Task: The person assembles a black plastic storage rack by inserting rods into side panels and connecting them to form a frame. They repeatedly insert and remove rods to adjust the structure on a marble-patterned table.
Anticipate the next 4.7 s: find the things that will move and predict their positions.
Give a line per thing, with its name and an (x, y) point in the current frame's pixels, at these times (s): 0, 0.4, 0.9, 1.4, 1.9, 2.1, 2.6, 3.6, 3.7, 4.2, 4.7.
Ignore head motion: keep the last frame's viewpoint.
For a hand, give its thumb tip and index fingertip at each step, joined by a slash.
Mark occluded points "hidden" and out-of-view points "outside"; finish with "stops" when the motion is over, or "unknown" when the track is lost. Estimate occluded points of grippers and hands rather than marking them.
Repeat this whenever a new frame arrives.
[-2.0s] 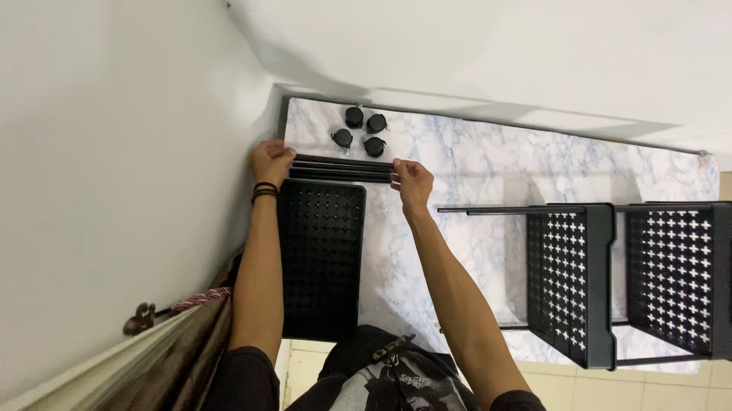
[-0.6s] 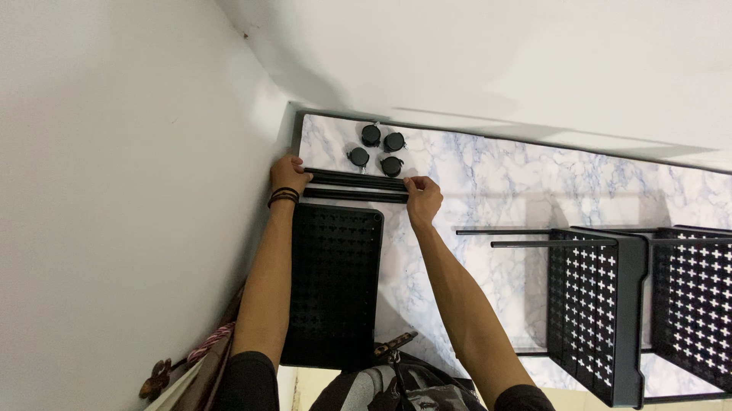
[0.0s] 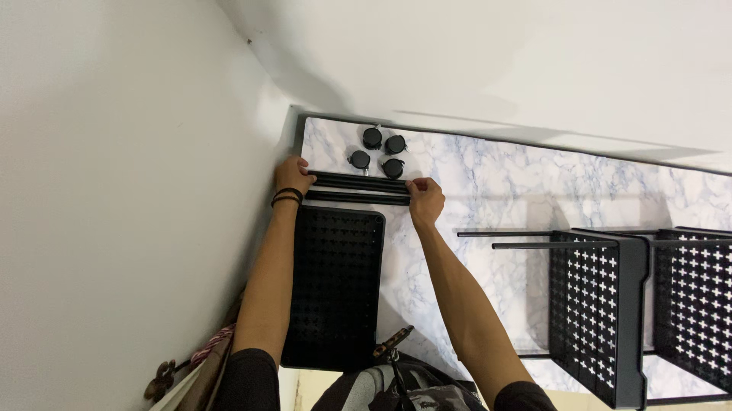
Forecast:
black plastic rack with two baskets: (648, 316) (648, 316) (648, 316) (648, 316) (662, 325) (660, 328) (671, 330) (667, 325) stops
black rod: (554, 245) (554, 245) (554, 245) (554, 245) (519, 240) (516, 245) (507, 240) (506, 237) (501, 235) (510, 236) (509, 237)
left hand: (315, 181)/(306, 168) (310, 171)/(300, 162) (438, 249)/(438, 234) (543, 276)/(560, 262) (563, 248)/(559, 237) (563, 247)/(552, 240) (561, 241)/(536, 243) (564, 242)/(541, 240) (558, 237)/(529, 239) (560, 243)/(539, 236) (560, 236)/(535, 240)
right hand: (408, 181)/(414, 184) (419, 190)/(425, 189) (490, 293)/(492, 284) (612, 254)/(625, 240) (600, 247)/(598, 241) (600, 250)/(597, 246) (603, 250)/(599, 247) (609, 247)/(598, 243) stops

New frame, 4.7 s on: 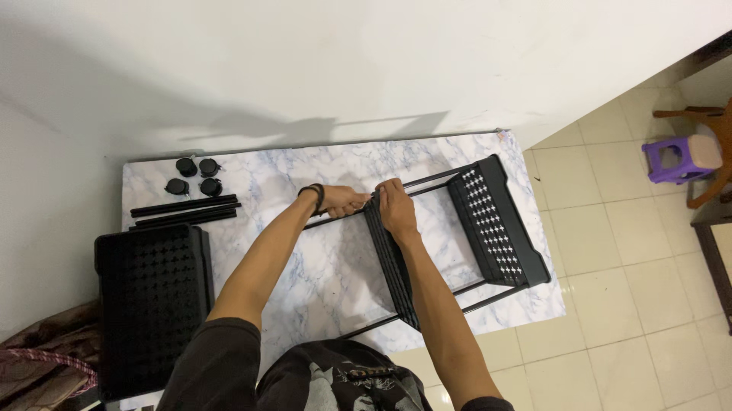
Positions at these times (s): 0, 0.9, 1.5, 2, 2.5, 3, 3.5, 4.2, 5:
black rod: (321, 209) (322, 213) (322, 215) (323, 214) (325, 215) (325, 216) (323, 214) (311, 218) (303, 248)
left hand: (368, 197)/(348, 206) (371, 203)/(355, 209) (362, 213)/(358, 199) (372, 198)/(362, 203) (369, 198)/(358, 210) (367, 207)/(359, 204) (365, 199)/(355, 209) (351, 208)/(343, 207) (318, 236)/(318, 241)
right hand: (382, 188)/(378, 188) (381, 191)/(377, 192) (381, 189)/(378, 190) (381, 190)/(379, 192) (383, 189)/(380, 191) (384, 190)/(381, 191) (384, 189)/(381, 191) (383, 187)/(380, 188) (351, 198)/(352, 191)

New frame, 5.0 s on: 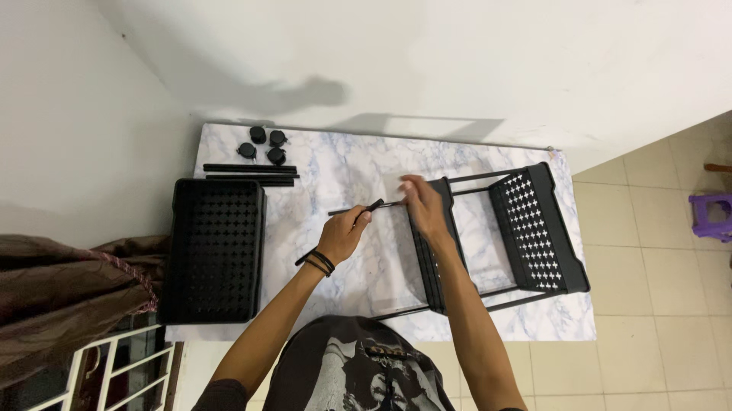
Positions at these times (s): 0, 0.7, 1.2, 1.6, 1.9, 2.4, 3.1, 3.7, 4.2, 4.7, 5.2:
black rod: (351, 223) (275, 199) (233, 162) (220, 165) (224, 170) (229, 173) (231, 180) stops
black rod: (389, 315) (389, 315) (389, 315) (389, 315) (389, 315) (389, 315) (389, 315) (389, 315) (376, 322) (366, 316) (360, 323)
left hand: (369, 212)/(366, 219) (233, 209)/(227, 200) (163, 178)/(163, 170) (152, 155)/(161, 154) (166, 158)/(173, 164) (186, 165)/(185, 173) (163, 150)/(157, 144) (322, 276)/(328, 271) (377, 327)/(381, 314) (399, 323)/(399, 309) (407, 328)/(405, 320)
right hand: (405, 184)/(404, 179) (334, 189)/(329, 186) (296, 167)/(294, 165) (277, 165)/(275, 163) (270, 165)/(271, 161) (270, 169)/(272, 163) (281, 183)/(286, 175) (383, 313)/(388, 309) (438, 331)/(453, 320) (446, 319)/(447, 315) (446, 296)/(449, 296)

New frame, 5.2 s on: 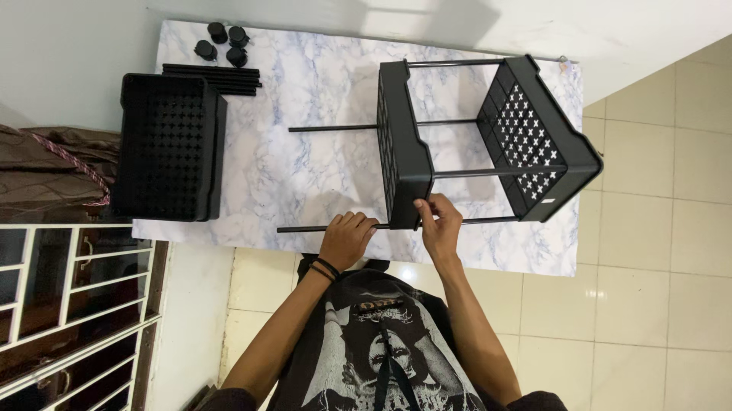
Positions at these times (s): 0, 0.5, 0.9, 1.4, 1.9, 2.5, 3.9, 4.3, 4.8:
black plastic rack with two baskets: (475, 143) (481, 152) (474, 130) (479, 107) (479, 109) (478, 107) (474, 107) (474, 107) (469, 104)
black rod: (333, 228) (314, 194) (310, 149) (319, 108) (322, 108) (325, 109) (322, 114) stops
left hand: (375, 231)/(375, 224) (362, 202)/(361, 200) (364, 157)/(362, 159) (374, 121)/(375, 111) (383, 124)/(375, 117) (380, 135)/(364, 119) (388, 128)/(375, 127) (380, 130)/(362, 123) (386, 118)/(356, 120)
right hand: (417, 200)/(422, 202) (419, 150)/(420, 155) (421, 100)/(424, 108) (418, 97)/(432, 98) (415, 86)/(428, 110) (413, 84)/(425, 108) stops

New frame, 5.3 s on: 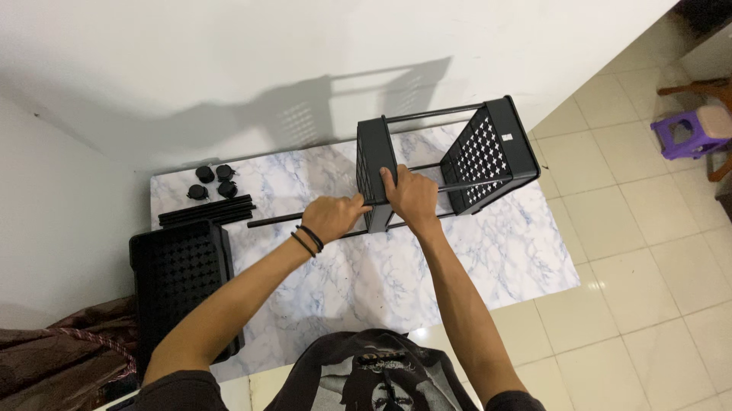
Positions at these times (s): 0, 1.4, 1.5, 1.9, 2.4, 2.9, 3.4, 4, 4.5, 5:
black rod: (309, 215) (307, 214) (307, 215) (290, 209) (319, 215) (314, 240) (315, 261) (274, 245) (208, 220) (204, 222)
left hand: (367, 212)/(350, 208) (367, 199)/(341, 208) (367, 199)/(341, 209) (365, 205)/(347, 200) (360, 197)/(337, 213) (338, 209)/(324, 236) (320, 212)/(316, 248) (280, 241)/(281, 240) (161, 233)/(163, 225) (162, 225)/(163, 221)
right hand: (382, 169)/(399, 182) (382, 167)/(399, 181) (382, 167)/(399, 180) (386, 163)/(402, 178) (389, 163)/(405, 178) (391, 165)/(408, 168) (363, 191)/(372, 176) (313, 215)/(310, 215) (265, 205)/(263, 202) (253, 206)/(253, 199)

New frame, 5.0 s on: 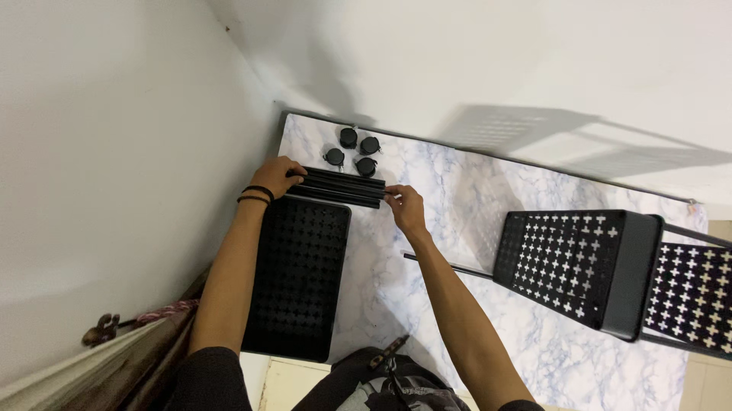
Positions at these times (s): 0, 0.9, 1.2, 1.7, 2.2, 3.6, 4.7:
black plastic rack with two baskets: (635, 277) (635, 277) (635, 277) (635, 277) (635, 277) (654, 296) (641, 300)
left hand: (302, 179)/(303, 174) (303, 192)/(304, 185) (303, 196)/(303, 187) (303, 198)/(304, 187) (322, 177)/(319, 173) (453, 293)/(454, 279) (481, 319)/(473, 315)
right hand: (386, 197)/(388, 189) (385, 204)/(389, 197) (385, 208)/(388, 200) (385, 208)/(389, 201) (411, 227)/(412, 222) (541, 308)/(540, 311) (550, 249)/(545, 257)

